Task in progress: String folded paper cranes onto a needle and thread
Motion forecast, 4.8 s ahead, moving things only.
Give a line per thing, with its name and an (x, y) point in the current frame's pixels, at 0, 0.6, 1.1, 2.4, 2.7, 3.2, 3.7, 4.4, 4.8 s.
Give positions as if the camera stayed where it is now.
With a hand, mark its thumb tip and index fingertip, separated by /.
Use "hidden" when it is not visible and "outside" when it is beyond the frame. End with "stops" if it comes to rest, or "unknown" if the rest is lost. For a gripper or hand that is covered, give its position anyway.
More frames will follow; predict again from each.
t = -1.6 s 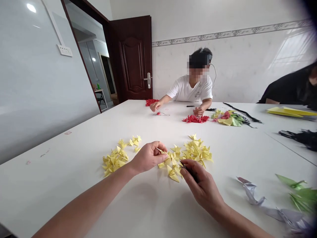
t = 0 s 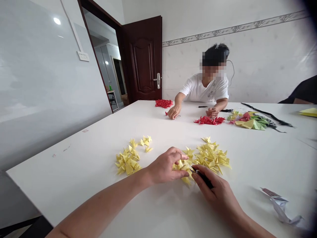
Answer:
small black thread snips: (203, 177) (201, 181) (202, 180) (199, 176) (197, 184) (196, 186) (198, 182) (202, 178) (199, 177)
yellow paper crane: (148, 149) (152, 148) (183, 168) (183, 165) (174, 158) hidden hidden hidden hidden
yellow paper crane: (142, 143) (142, 143) (142, 143) (142, 143) (142, 143) (143, 143) (171, 144) (194, 173) (194, 174)
left hand: (187, 175)/(189, 159) (150, 151)/(151, 153) (178, 167)/(182, 172) (178, 166)/(181, 169) (173, 160)/(177, 158) (142, 142)/(142, 143) (167, 144)/(168, 147) (190, 177)/(190, 181) (190, 177)/(189, 182)
right hand: (194, 174)/(191, 170) (192, 179)/(189, 173) (195, 176)/(190, 170) (193, 175)/(191, 175) (188, 184)/(187, 178) (187, 185)/(186, 180) (190, 180)/(187, 176) (196, 175)/(193, 172) (195, 175)/(191, 174)

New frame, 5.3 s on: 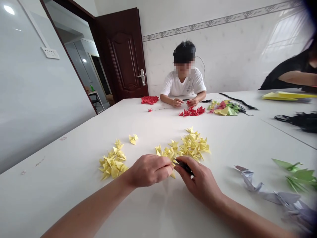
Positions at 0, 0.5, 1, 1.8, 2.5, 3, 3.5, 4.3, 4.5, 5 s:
small black thread snips: (185, 167) (186, 167) (186, 167) (186, 169) (187, 167) (185, 168) (186, 170) (185, 168) (185, 169) (194, 165)
yellow paper crane: (132, 140) (132, 140) (132, 140) (132, 140) (133, 141) (134, 142) (157, 150) (173, 159) stops
left hand: (169, 168)/(171, 170) (171, 172)/(173, 175) (172, 174)/(173, 177) (171, 173)/(172, 175) (148, 142)/(151, 140) (131, 143)/(134, 141) (157, 147)/(156, 149) (168, 163)/(172, 154) (168, 163)/(173, 154) (171, 160)/(171, 154)

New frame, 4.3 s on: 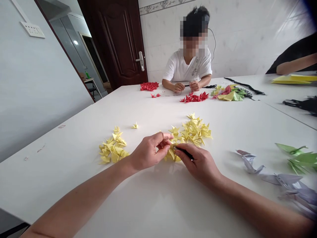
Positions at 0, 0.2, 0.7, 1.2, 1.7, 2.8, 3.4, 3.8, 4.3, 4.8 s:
small black thread snips: (185, 153) (185, 153) (195, 149) (191, 154) (191, 154) (200, 139) (197, 143) (192, 152) (195, 155) (186, 149)
yellow paper crane: (135, 126) (135, 126) (135, 126) (135, 126) (135, 126) (136, 127) (148, 125) (175, 143) (179, 146) (171, 139)
left hand: (168, 148)/(172, 139) (167, 148)/(173, 139) (171, 145)/(171, 139) (173, 147)/(172, 143) (170, 151)/(176, 147) (135, 133)/(138, 126) (144, 126)/(149, 124) (170, 148)/(177, 140) (179, 152)/(180, 145) (165, 140)/(172, 137)
right hand: (178, 151)/(175, 150) (178, 152)/(174, 150) (181, 149)/(179, 142) (181, 151)/(177, 149) (180, 150)/(183, 154) (189, 134)/(190, 137) (187, 138)/(187, 140) (182, 150)/(179, 141) (183, 150)/(181, 146) (181, 149)/(177, 145)

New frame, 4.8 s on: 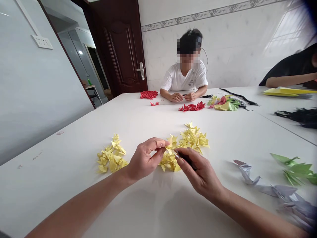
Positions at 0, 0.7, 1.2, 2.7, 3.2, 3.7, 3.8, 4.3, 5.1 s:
small black thread snips: (185, 159) (182, 156) (181, 156) (183, 163) (182, 166) (168, 191) (168, 189) (169, 189) (172, 179)
yellow paper crane: (170, 148) (174, 153) (174, 153) (169, 150) (164, 139) hidden hidden hidden hidden
yellow paper crane: hidden hidden hidden hidden hidden hidden hidden (114, 140) (144, 131)
left hand: (164, 149)/(171, 146) (167, 153)/(175, 150) (167, 153)/(175, 150) (164, 152)/(171, 149) (161, 145)/(163, 139) (151, 142)/(155, 140) (131, 132)/(135, 131) (111, 139)/(112, 141) (143, 130)/(142, 131)
right hand: (180, 159)/(175, 154) (180, 157)/(172, 151) (180, 157)/(171, 153) (178, 162)/(171, 156) (177, 168)/(171, 159) (166, 194)/(159, 187) (167, 195)/(159, 187) (168, 193)/(159, 185) (170, 183)/(163, 175)

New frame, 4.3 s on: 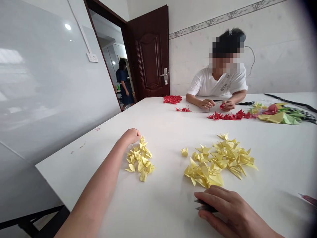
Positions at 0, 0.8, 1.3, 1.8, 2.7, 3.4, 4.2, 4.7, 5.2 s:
small black thread snips: (206, 206) (212, 196) (223, 179) (215, 174) (216, 177) (197, 216) hidden hidden (204, 214)
yellow paper crane: (142, 140) (175, 136) (206, 168) (207, 169) (208, 170) (190, 151) hidden hidden hidden
yellow paper crane: hidden hidden hidden hidden hidden hidden hidden (140, 147) (164, 145)
left hand: (139, 139)/(140, 141) (175, 135)/(173, 136) (206, 171)/(209, 169) (207, 172)/(210, 171) (206, 172)/(210, 173) (190, 153)/(191, 153) (135, 136)/(136, 135) (140, 144)/(138, 148) (160, 140)/(157, 145)
right hand: (204, 210)/(193, 198) (209, 199)/(200, 188) (217, 180)/(208, 171) (216, 178)/(207, 174) (216, 176)/(206, 174) (198, 224)/(198, 222) unknown

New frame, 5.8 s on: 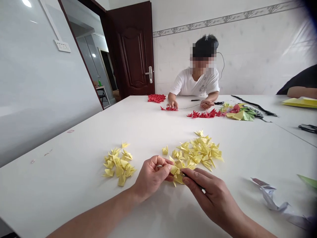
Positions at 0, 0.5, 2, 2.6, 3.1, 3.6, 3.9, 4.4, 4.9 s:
small black thread snips: (194, 182) (190, 181) (183, 180) (176, 195) (183, 216) (173, 216) (168, 219) (169, 226) (193, 201)
yellow paper crane: (175, 171) (173, 170) (176, 177) (162, 156) hidden hidden hidden hidden hidden
yellow paper crane: (125, 145) (125, 145) (125, 145) (125, 145) (125, 145) (125, 145) (125, 145) (122, 145) (169, 171)
left hand: (171, 165)/(167, 171) (169, 163)/(165, 169) (175, 175)/(170, 174) (160, 155)/(157, 155) (160, 160)/(161, 158) (132, 141)/(137, 138) (121, 141)/(124, 138) (122, 141)/(126, 143) (168, 176)/(172, 167)
right hand: (187, 177)/(179, 173) (186, 181)/(178, 175) (185, 182)/(179, 179) (180, 198)/(172, 193) (173, 223)/(167, 200) (167, 214)/(163, 199) (165, 215)/(164, 214) (176, 221)/(166, 222) (178, 194)/(177, 184)

